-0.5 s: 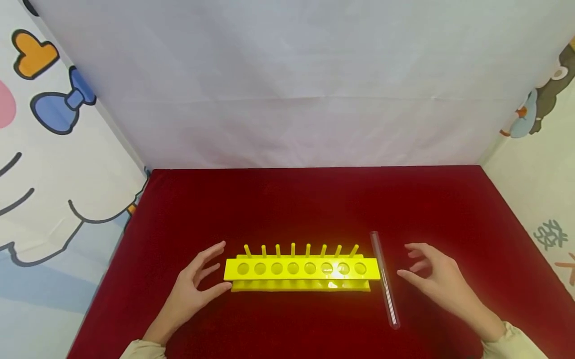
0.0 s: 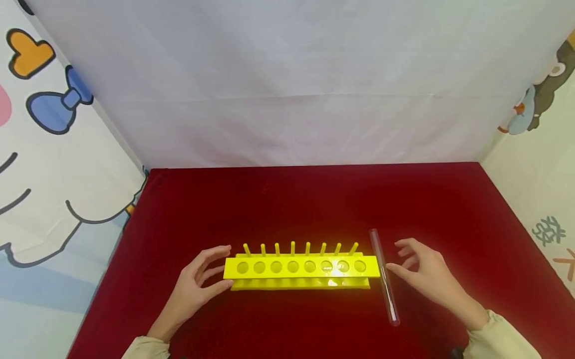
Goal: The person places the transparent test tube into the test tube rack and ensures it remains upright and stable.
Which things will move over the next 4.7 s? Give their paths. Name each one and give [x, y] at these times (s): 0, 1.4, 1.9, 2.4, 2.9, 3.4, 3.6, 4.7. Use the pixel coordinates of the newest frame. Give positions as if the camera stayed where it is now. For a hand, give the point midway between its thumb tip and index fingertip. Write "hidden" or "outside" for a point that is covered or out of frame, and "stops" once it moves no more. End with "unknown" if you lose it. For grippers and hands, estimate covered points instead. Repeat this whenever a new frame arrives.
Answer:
transparent test tube: [385, 277] [385, 277] [388, 277] [391, 272] [392, 267] [393, 264] [393, 263] [395, 257]

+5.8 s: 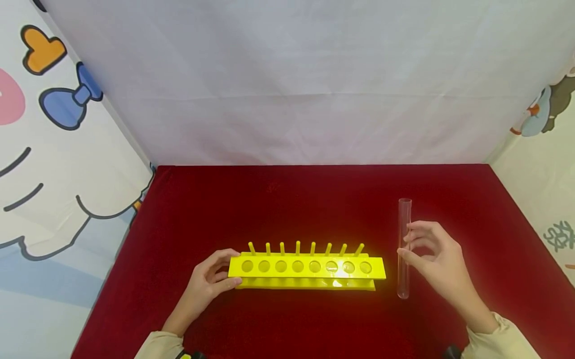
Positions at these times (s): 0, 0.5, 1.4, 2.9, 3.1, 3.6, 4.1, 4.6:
transparent test tube: [404, 249] [405, 245] [410, 239] [396, 234] [393, 234] [387, 236] [383, 239] [380, 242]
right hand: [393, 235] [394, 234] [400, 234] [387, 234] [384, 234] [378, 235] [375, 237] [373, 240]

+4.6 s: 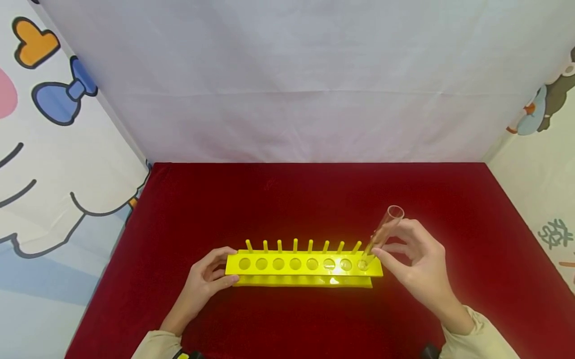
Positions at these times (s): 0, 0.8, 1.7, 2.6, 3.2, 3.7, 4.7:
transparent test tube: [378, 240] [375, 244] [373, 249] [370, 253] [368, 255] [368, 257] hidden
right hand: [371, 238] [367, 243] [366, 248] [363, 251] stops

